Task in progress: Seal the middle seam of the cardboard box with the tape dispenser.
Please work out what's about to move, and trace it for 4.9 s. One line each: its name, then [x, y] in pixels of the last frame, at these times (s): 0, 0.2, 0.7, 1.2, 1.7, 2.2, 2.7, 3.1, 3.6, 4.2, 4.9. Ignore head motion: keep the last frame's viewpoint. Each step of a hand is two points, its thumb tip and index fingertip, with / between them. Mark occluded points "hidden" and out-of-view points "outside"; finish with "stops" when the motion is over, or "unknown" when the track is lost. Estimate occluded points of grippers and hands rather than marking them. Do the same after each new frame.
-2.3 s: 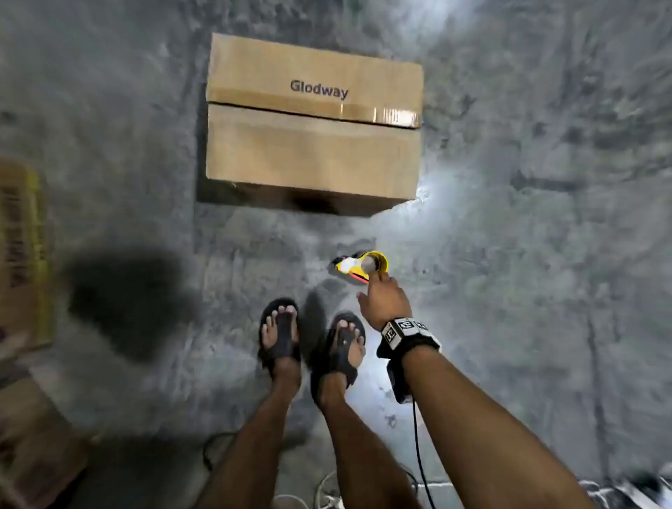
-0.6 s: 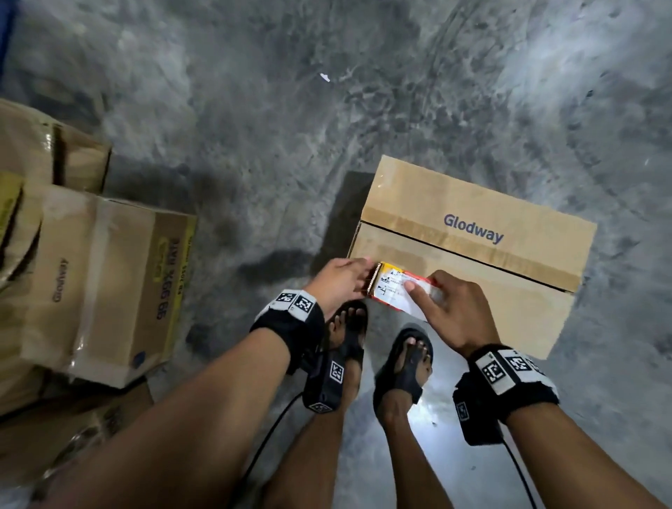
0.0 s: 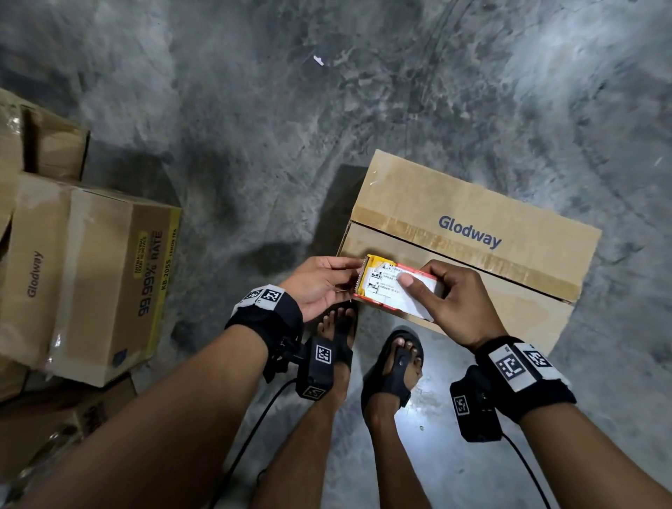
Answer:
red and yellow tape dispenser: [399, 288] [396, 281] [393, 276] [394, 273] [398, 277] [403, 277] [449, 261] [436, 250] [432, 248] [430, 246] [424, 246]
left hand: [356, 273]/[366, 266] [356, 267]/[366, 260] [355, 260]/[364, 259] [359, 255]/[367, 251] [359, 272]/[366, 258] [364, 259]/[369, 248] [330, 219]/[329, 212] [332, 211]/[330, 206] [336, 212]/[335, 208] [344, 213]/[318, 202] [382, 240]/[386, 210]
right hand: [406, 275]/[419, 295] [404, 271]/[417, 290] [395, 263]/[411, 281] [399, 263]/[413, 284] [401, 266]/[413, 286] [409, 270]/[423, 283] [447, 257]/[467, 266] [430, 246]/[453, 253] [425, 245]/[447, 246] [423, 242]/[445, 247] [419, 241]/[442, 243]

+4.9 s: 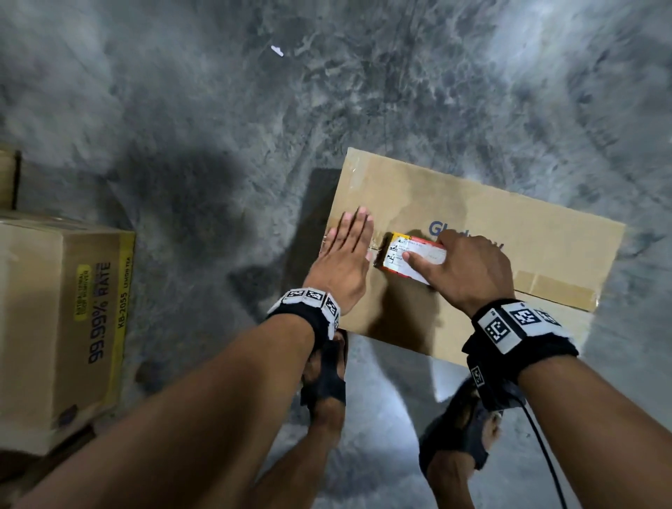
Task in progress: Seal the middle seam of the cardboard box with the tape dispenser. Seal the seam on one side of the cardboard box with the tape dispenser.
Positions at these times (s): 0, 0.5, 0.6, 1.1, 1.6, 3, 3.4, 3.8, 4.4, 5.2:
red and yellow tape dispenser: [416, 258] [424, 265] [450, 273] [518, 296] [519, 296] [605, 321] [657, 335] [637, 328] [609, 337] outside
left hand: [364, 254]/[366, 217] [372, 259]/[367, 222] [374, 259]/[368, 221] [374, 260]/[367, 220] [453, 283]/[450, 245] [541, 306]/[534, 266] [542, 306]/[534, 266] [543, 305]/[532, 264] [545, 307]/[537, 265] [646, 294]/[630, 330]
right hand: [409, 254]/[437, 253] [421, 262]/[439, 249] [445, 271]/[456, 256] [514, 294]/[538, 293] [515, 293]/[538, 291] [603, 317]/[628, 317] [649, 330]/outside [637, 324]/[659, 316] [615, 332]/[630, 336] outside

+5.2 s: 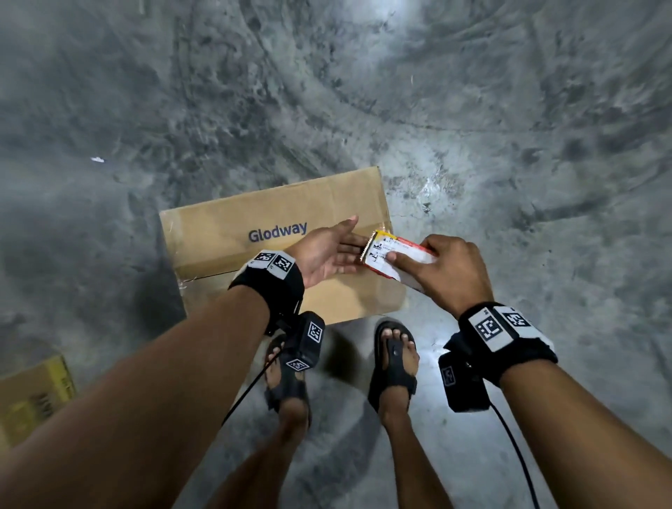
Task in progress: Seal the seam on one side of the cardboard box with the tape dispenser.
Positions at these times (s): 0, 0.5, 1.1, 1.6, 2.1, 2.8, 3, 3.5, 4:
red and yellow tape dispenser: [399, 259] [370, 249] [384, 233] [393, 268] [393, 258] [390, 259] [390, 261] [389, 258] [387, 265]
left hand: [359, 218]/[370, 245] [340, 241]/[352, 240] [356, 206]/[363, 208] [343, 147]/[337, 152] [364, 140]/[361, 146] [371, 164]/[358, 151] [369, 142]/[354, 149] [384, 184]/[378, 160] [381, 202]/[379, 173]
right hand: [391, 252]/[419, 266] [366, 242]/[381, 258] [386, 224]/[390, 242] [392, 262]/[399, 281] [395, 248]/[400, 271] [392, 247]/[396, 269] stops

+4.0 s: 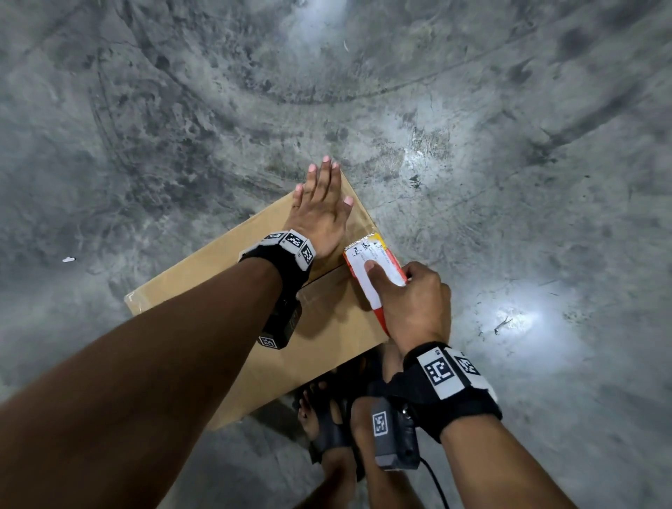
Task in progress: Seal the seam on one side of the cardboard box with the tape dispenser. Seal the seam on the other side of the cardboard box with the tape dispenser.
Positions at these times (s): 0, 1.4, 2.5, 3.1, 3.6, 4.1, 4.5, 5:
red and yellow tape dispenser: [376, 274] [389, 296] [417, 333] [443, 371] [436, 355] [492, 382] [420, 421] [328, 468]
left hand: [347, 199]/[335, 167] [371, 240]/[353, 199] [392, 275]/[366, 229] [408, 298]/[366, 229] [411, 313]/[365, 231] [424, 330]/[403, 272] [354, 346]/[381, 380] [287, 420]/[299, 427]
right hand: [373, 258]/[390, 280] [382, 281]/[404, 300] [415, 321]/[434, 336] [442, 363]/[462, 375] [431, 341]/[448, 354] [489, 367]/[506, 397] [417, 417]/[451, 434] [317, 475]/[359, 465]

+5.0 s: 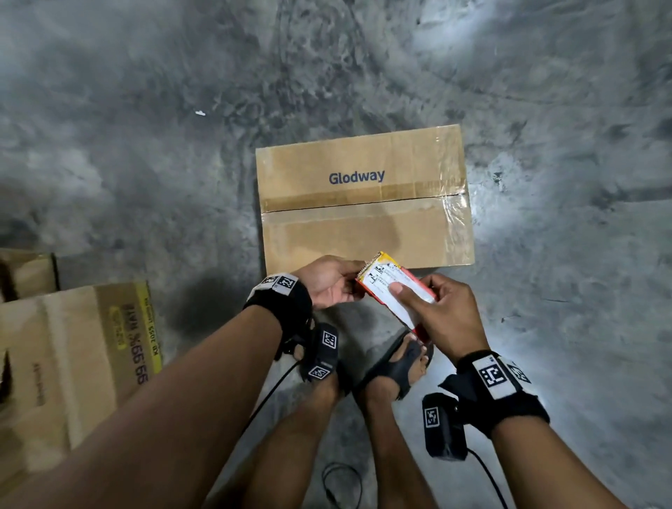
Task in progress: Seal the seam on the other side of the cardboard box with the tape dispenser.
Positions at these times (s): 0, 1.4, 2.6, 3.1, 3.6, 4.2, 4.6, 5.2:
red and yellow tape dispenser: [397, 291] [264, 217] [270, 220] [268, 219] [266, 225] [271, 253] stops
left hand: [367, 264]/[374, 271] [252, 129]/[252, 133] [281, 147]/[277, 146] [278, 147]/[281, 145] [282, 180]/[287, 154] [286, 186]/[286, 155] [286, 189]/[282, 156] [285, 213]/[285, 181]
right hand: [395, 284]/[413, 303] [264, 210]/[269, 229] [270, 210]/[279, 230] [270, 208]/[277, 229] [267, 214]/[274, 238] [271, 241]/[281, 264] [271, 240]/[285, 263] [270, 248]/[279, 271]

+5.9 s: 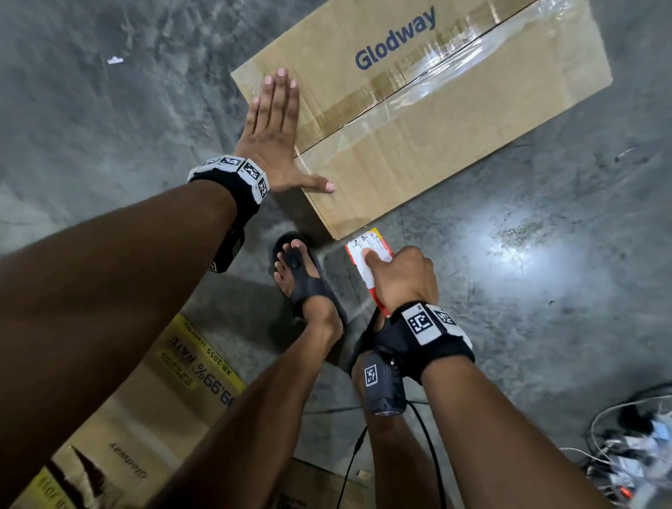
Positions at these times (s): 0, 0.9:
red and yellow tape dispenser: [372, 263] [400, 255]
left hand: [337, 187]/[290, 87] [369, 238]/[328, 154]
right hand: [370, 247]/[392, 260] [397, 242]/[417, 258]

